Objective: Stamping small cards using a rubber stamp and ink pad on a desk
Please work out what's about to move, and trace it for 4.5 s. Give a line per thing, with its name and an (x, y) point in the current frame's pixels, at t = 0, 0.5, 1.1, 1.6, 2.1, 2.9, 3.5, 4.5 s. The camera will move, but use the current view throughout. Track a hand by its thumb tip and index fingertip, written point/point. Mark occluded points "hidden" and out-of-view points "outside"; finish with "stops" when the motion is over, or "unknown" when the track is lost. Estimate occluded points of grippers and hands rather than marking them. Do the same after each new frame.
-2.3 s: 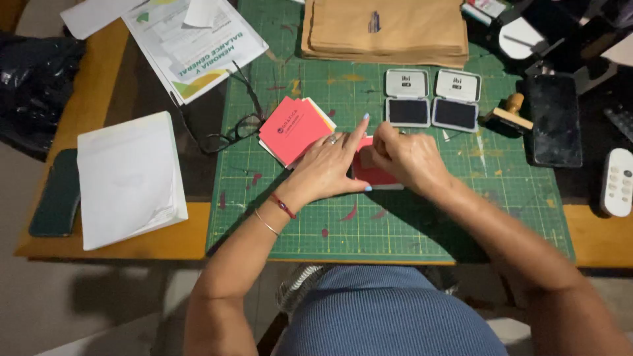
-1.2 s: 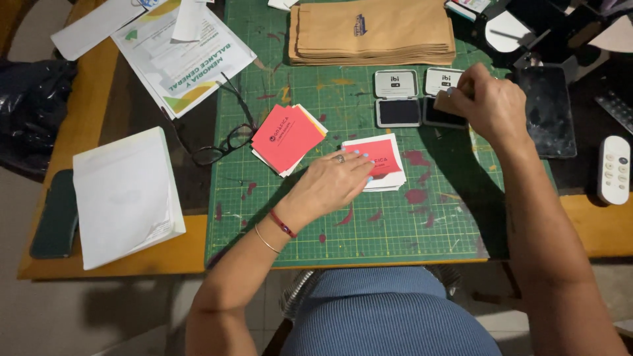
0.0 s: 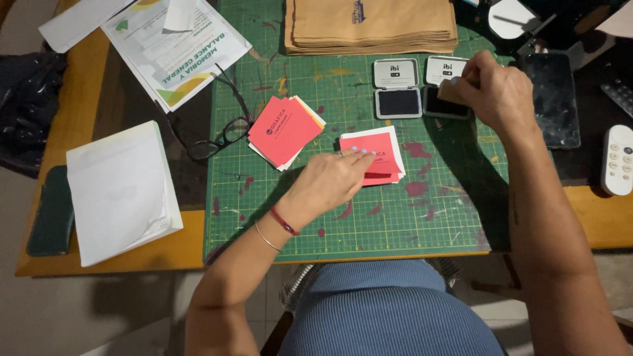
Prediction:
wooden rubber stamp: (455, 91) (449, 96) (451, 90) (444, 96) (442, 96) (386, 133) (368, 150) (422, 106)
red square card: (372, 156) (292, 120) (295, 124) (300, 121) (297, 124) (284, 130) stops
red square card: hidden (368, 160) (368, 160) (368, 160) (368, 160) (368, 160) (368, 160) (373, 140)
left hand: (360, 173)/(371, 157) (278, 135)/(284, 135) (320, 147)/(275, 88) (314, 139)/(282, 83) (304, 152)/(281, 90) (358, 188)/(354, 116) (358, 186)/(354, 114) (355, 161)/(361, 141)
right hand: (459, 80)/(471, 74) (448, 85)/(463, 75) (455, 79)/(470, 68) (448, 82)/(461, 74) (452, 85)/(463, 79) (396, 129)/(401, 112) (368, 151)/(379, 138) (428, 94)/(435, 87)

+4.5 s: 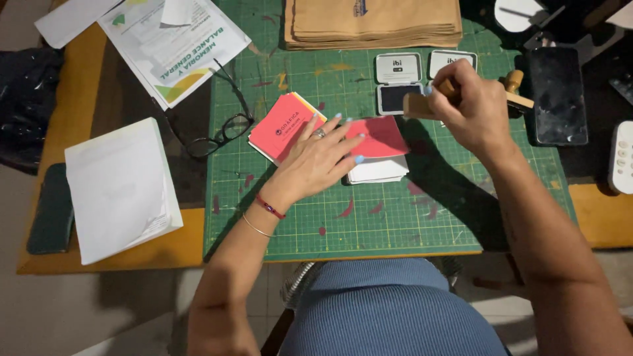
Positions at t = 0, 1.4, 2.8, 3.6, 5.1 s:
wooden rubber stamp: (427, 103) (434, 98) (430, 99) (429, 99) (410, 116)
red square card: (376, 138) (378, 152) (376, 153) (377, 150) (291, 132)
left hand: (357, 159)/(364, 138) (380, 186)/(381, 162) (356, 183)/(361, 132) (361, 175)/(361, 132) (379, 198)/(366, 112)
right hand: (433, 91)/(440, 83) (446, 84)/(454, 77) (439, 89)/(447, 80) (437, 87)/(445, 81) (408, 110)/(420, 95)

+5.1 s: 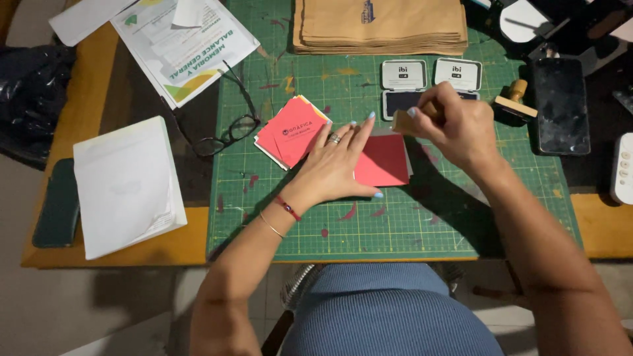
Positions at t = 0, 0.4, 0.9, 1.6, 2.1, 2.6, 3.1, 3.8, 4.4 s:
wooden rubber stamp: (413, 121) (395, 134) (371, 151) (371, 151) (462, 88) (451, 97) stops
red square card: (382, 160) (382, 160) (382, 160) (382, 160) (382, 160) (384, 151) (320, 102) (295, 131) (278, 130)
left hand: (381, 201)/(370, 116) (382, 192)/(366, 113) (365, 189)/(356, 111) (367, 188)/(358, 113) (366, 187)/(371, 134) (364, 173)/(367, 140) (302, 102)/(299, 95) (251, 122)/(272, 144) (342, 149)/(328, 112)
right hand: (411, 115)/(424, 101) (398, 132)/(406, 115) (372, 149)/(380, 137) (372, 150)/(380, 135) (476, 69)/(485, 67) (465, 78)/(475, 76) (460, 82)/(474, 80) stops

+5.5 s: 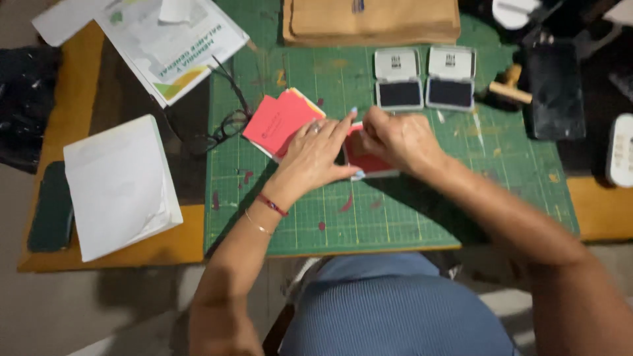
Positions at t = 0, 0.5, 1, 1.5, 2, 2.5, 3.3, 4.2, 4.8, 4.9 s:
wooden rubber stamp: (364, 143) (366, 143) (397, 116) (436, 87) (468, 69) (451, 85) (446, 82) (364, 144) (403, 112) (419, 101)
red square card: (364, 156) (364, 156) (364, 156) (377, 158) (381, 164) (293, 125) (279, 130) stops
left hand: (356, 174)/(352, 113) (362, 179)/(354, 119) (361, 182)/(360, 119) (360, 183)/(361, 129) (353, 179)/(356, 161) (270, 140)/(280, 141) (363, 185)/(353, 112) (360, 185)/(352, 105) stops
right hand: (363, 140)/(376, 129) (363, 143)/(378, 131) (405, 111)/(413, 96) (441, 75)/(451, 63) (480, 49)/(488, 47) (461, 71)/(469, 66) (458, 67)/(467, 62) (369, 144)/(377, 133) (410, 103)/(415, 91) (427, 88)/(433, 77)

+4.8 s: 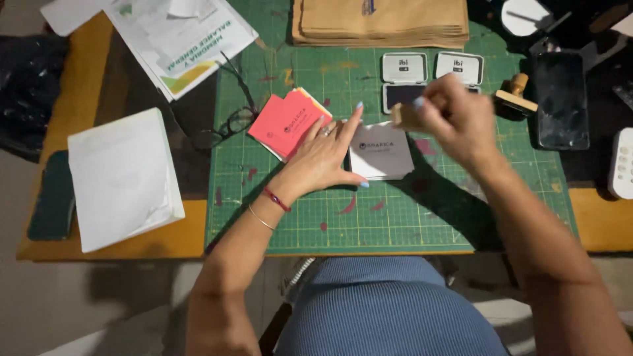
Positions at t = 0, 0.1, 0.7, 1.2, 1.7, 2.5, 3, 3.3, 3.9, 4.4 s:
wooden rubber stamp: (410, 116) (427, 105) (442, 95) (443, 93) (451, 89) (452, 88) (457, 84) (457, 84) (402, 90) (400, 92)
white square card: (380, 150) (380, 150) (387, 149) (285, 112) (289, 121) (303, 104) (380, 140) (379, 139) (287, 110) (292, 115)
left hand: (366, 187)/(359, 106) (362, 186)/(360, 107) (362, 166)/(366, 145) (262, 98)/(266, 105) (269, 117)/(264, 125) (263, 100)/(276, 97) (353, 124)/(363, 123) (354, 122)/(363, 120) (255, 100)/(266, 95) (308, 118)/(275, 77)
right hand: (418, 107)/(424, 95) (436, 93)/(442, 82) (455, 80)/(461, 78) (457, 76)/(461, 78) (466, 72)/(471, 71) (470, 72)/(474, 68) (476, 69)/(479, 69) (475, 70)/(478, 68) (406, 81)/(418, 72) (405, 82)/(414, 73)

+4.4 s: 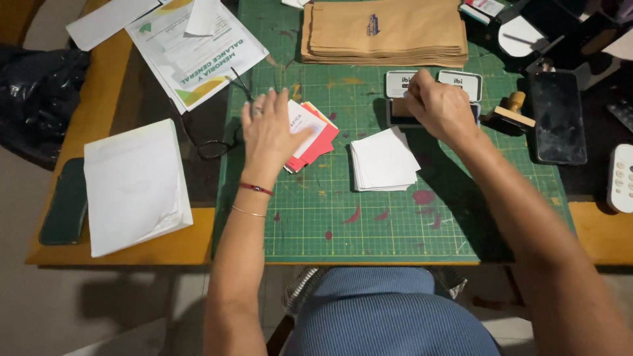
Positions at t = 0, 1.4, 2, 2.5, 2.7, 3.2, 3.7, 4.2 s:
left hand: (315, 130)/(285, 91) (311, 129)/(291, 85) (270, 178)/(268, 168) (286, 173)/(281, 157) (287, 172)/(280, 157) (317, 160)/(295, 100) (360, 159)/(335, 97) (385, 189)/(383, 124)
right hand: (408, 97)/(417, 89) (406, 97)/(415, 88) (370, 109)/(377, 75) (310, 116)/(312, 93) (313, 115)/(313, 93) (373, 89)/(359, 64) (416, 95)/(422, 87) (420, 85)/(437, 61)

